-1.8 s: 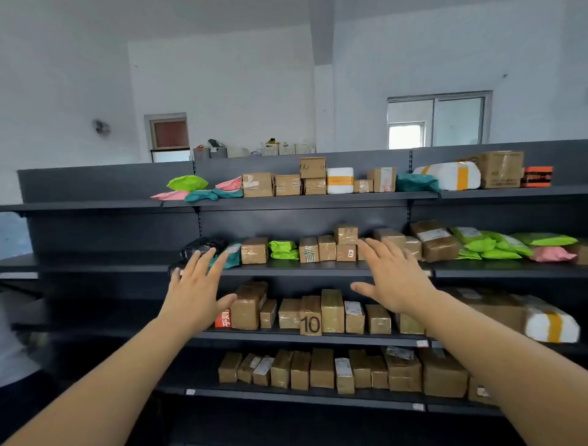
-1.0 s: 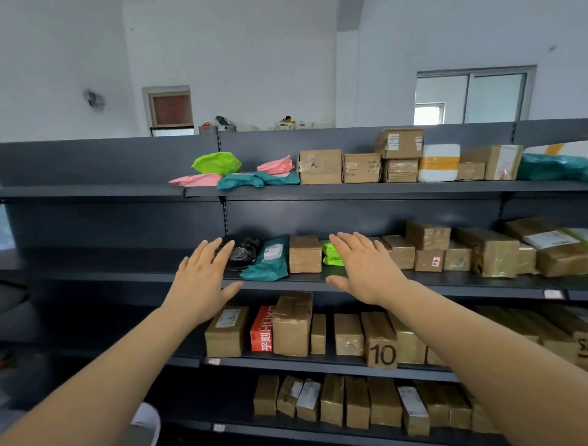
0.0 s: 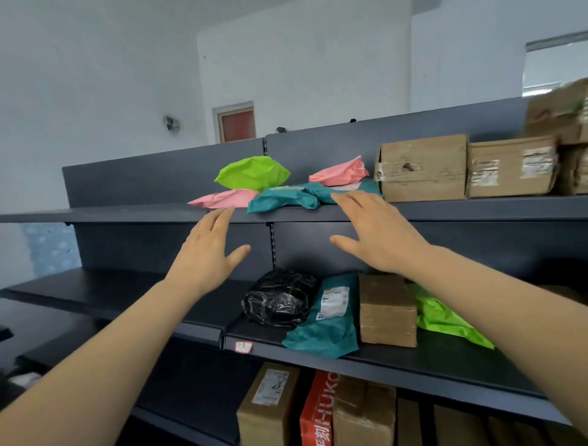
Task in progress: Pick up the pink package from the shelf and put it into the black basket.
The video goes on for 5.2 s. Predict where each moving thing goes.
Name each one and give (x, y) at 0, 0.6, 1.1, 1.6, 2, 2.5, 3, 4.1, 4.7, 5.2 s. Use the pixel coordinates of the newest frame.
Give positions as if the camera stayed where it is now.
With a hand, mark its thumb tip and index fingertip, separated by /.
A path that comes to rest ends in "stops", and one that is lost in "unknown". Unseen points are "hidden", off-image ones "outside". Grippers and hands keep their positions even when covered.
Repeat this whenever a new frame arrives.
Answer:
lime green mailer bag: (253, 173) (253, 173) (249, 167) (250, 165) (193, 162) (175, 177) (197, 190) hidden (192, 192) (192, 192)
flat pink mailer bag: (225, 199) (225, 199) (225, 199) (225, 199) (225, 199) (223, 199) (242, 153) (216, 162) (229, 164) (237, 159)
left hand: (247, 245)/(229, 205) (216, 195)/(205, 170) (222, 192)/(223, 173) (232, 189)/(219, 167) (171, 179)/(160, 164) (154, 191)/(150, 180) (171, 193)/(174, 185) (215, 185)/(208, 169) (225, 182)/(221, 171) (198, 170)/(206, 187)
right hand: (328, 235)/(333, 188) (240, 181)/(249, 143) (264, 186)/(257, 182) (263, 201)/(257, 191) (238, 197)/(244, 178) (242, 198)/(246, 195) (269, 167)/(266, 174) (256, 179)/(250, 176) (256, 177)/(275, 144) (268, 165)/(268, 159)

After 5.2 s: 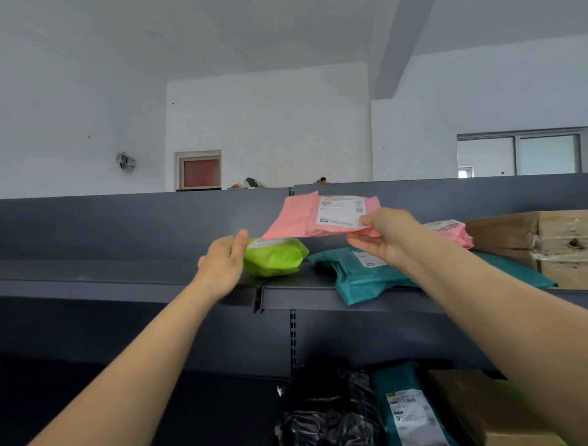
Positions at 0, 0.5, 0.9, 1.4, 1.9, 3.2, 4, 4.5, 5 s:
flat pink mailer bag: (323, 216) (276, 244) (278, 246) (292, 248) (294, 248) (305, 246) stops
long teal mailer bag: (366, 272) (366, 272) (366, 272) (371, 267) (401, 238) (379, 263) (383, 239) (390, 262) (390, 283)
pink mailer bag with red-bordered sticker: (450, 233) (450, 233) (450, 233) (450, 233) (450, 233) (450, 233) (450, 233) (431, 236) (426, 245)
left hand: (249, 227)/(250, 251) (241, 238)/(231, 235) (295, 261)/(284, 245) (303, 264)/(303, 254) (303, 258)/(310, 259) (352, 295)/(344, 238) (352, 244)/(341, 214) (369, 273)/(360, 252) (361, 276)/(357, 264)
right hand: (360, 226)/(357, 219) (311, 249)/(310, 245) (311, 247)/(317, 242) (387, 263)/(389, 262) (426, 230)/(423, 241) (383, 286)/(392, 227) (387, 239)/(393, 214) (449, 227)/(427, 199) (446, 244)/(439, 236)

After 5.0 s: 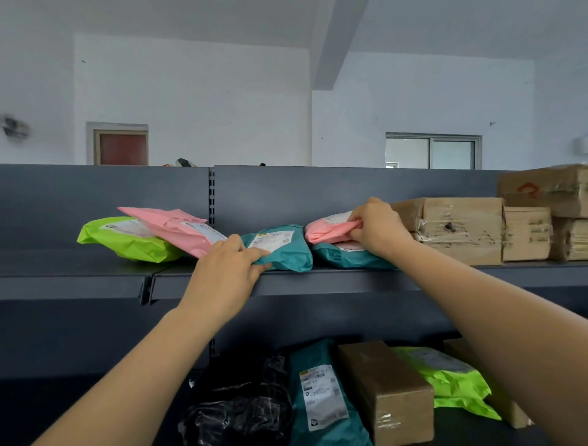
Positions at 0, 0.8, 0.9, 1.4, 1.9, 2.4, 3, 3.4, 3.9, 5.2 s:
pink mailer bag with red-bordered sticker: (333, 228) (349, 199) (333, 185) (271, 191) (253, 219) (237, 217) (244, 221) (236, 206) (224, 191) (449, 164)
wide teal mailer bag: (351, 256) (351, 256) (351, 256) (351, 256) (359, 237) (331, 245) (337, 253) (347, 216) (349, 208) (389, 246)
left hand: (268, 260)/(267, 248) (339, 225)/(310, 206) (317, 219)/(292, 198) (263, 217)/(229, 193) (244, 240)/(209, 212) (235, 238)/(206, 207) (237, 241)/(204, 207) (228, 231)/(183, 178) (220, 221)/(175, 170) (362, 188)/(335, 132)
right hand: (352, 227)/(347, 220) (371, 244)/(371, 234) (379, 248)/(365, 228) (363, 266)/(365, 216) (394, 230)/(388, 240) (326, 269)/(318, 275) (335, 270)/(364, 223) (348, 242)/(369, 202) (360, 216)/(370, 182) (458, 222)/(473, 185)

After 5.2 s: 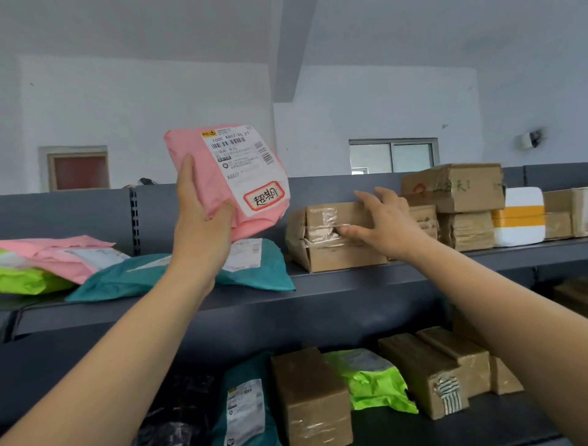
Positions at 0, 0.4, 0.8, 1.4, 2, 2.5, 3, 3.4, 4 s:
pink mailer bag with red-bordered sticker: (230, 180) (247, 188) (266, 175) (252, 169) (313, 150) (343, 158) (343, 158) (377, 151) (577, 259)
large taped cardboard box: (336, 236) (368, 232) (399, 214) (388, 214) (438, 221) stops
small taped cardboard box: (423, 222) (423, 222) (423, 222) (423, 222) (423, 222) (399, 219) (395, 225) (397, 232) (397, 232)
left hand: (225, 202)/(187, 151) (288, 203)/(260, 192) (323, 197)/(280, 179) (309, 212)/(277, 182) (343, 202)/(333, 166) (376, 205)/(362, 168) (377, 206)/(362, 171) (387, 199)/(398, 169) (566, 300)/outside
right hand: (338, 227)/(356, 191) (351, 235)/(357, 197) (375, 238)/(374, 206) (361, 235)/(368, 197) (393, 211)/(401, 179) (399, 231)/(405, 202) (414, 233)/(412, 217) (474, 206)/(479, 182) outside

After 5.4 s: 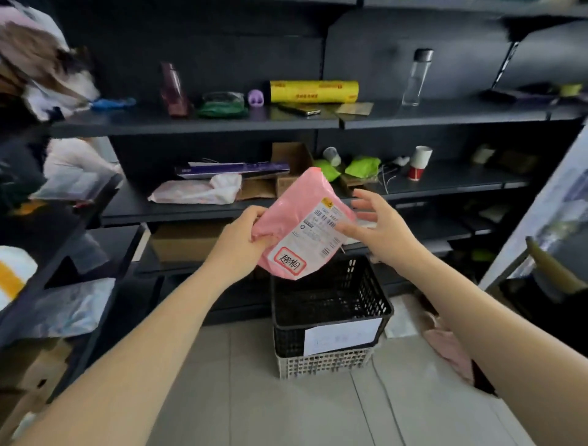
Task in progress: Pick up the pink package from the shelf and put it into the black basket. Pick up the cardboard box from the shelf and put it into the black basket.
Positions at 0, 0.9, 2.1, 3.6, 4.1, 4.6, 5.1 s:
pink mailer bag with red-bordered sticker: (303, 224) (316, 223) (290, 293) hidden hidden hidden hidden
left hand: (276, 229)/(274, 214) (303, 228)/(300, 223) (255, 282)/(250, 277) unknown
right hand: (335, 221)/(353, 185) (328, 222)/(330, 218) (298, 284)/(302, 278) unknown

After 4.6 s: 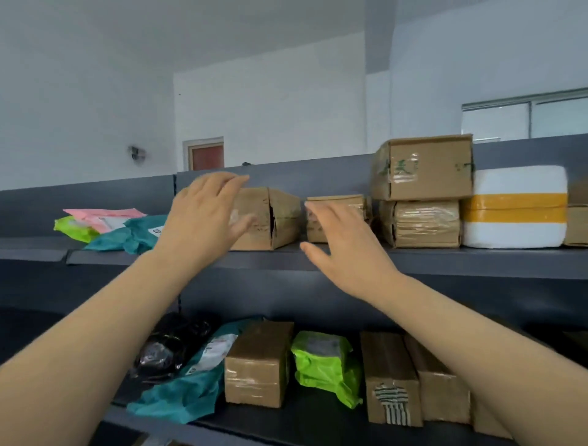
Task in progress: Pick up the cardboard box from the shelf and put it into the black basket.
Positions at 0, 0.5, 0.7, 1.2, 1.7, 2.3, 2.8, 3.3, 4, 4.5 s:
small taped cardboard box: (335, 213) (323, 218) (329, 218) (326, 218) (305, 185) (305, 221) (315, 222) stops
cardboard box with green characters and red logo: (424, 168) (424, 168) (424, 168) (424, 168) (424, 168) (424, 168) (424, 168) (389, 160) (336, 141) (315, 168)
left hand: (253, 215)/(242, 179) (266, 201)/(258, 186) (268, 204)/(260, 187) (265, 204)/(255, 192) (266, 204)/(256, 191) (265, 194)/(255, 193) (284, 196)/(277, 183) (306, 219)/(299, 201) (283, 200)/(272, 179) (264, 201)/(253, 191)
right hand: (300, 240)/(305, 197) (310, 213)/(332, 183) (305, 213)/(332, 189) (302, 211)/(335, 192) (283, 223)/(312, 195) (275, 209)/(304, 192) (372, 138)/(412, 95) (365, 176)/(404, 134) (316, 167)/(354, 121) (283, 168)/(318, 138)

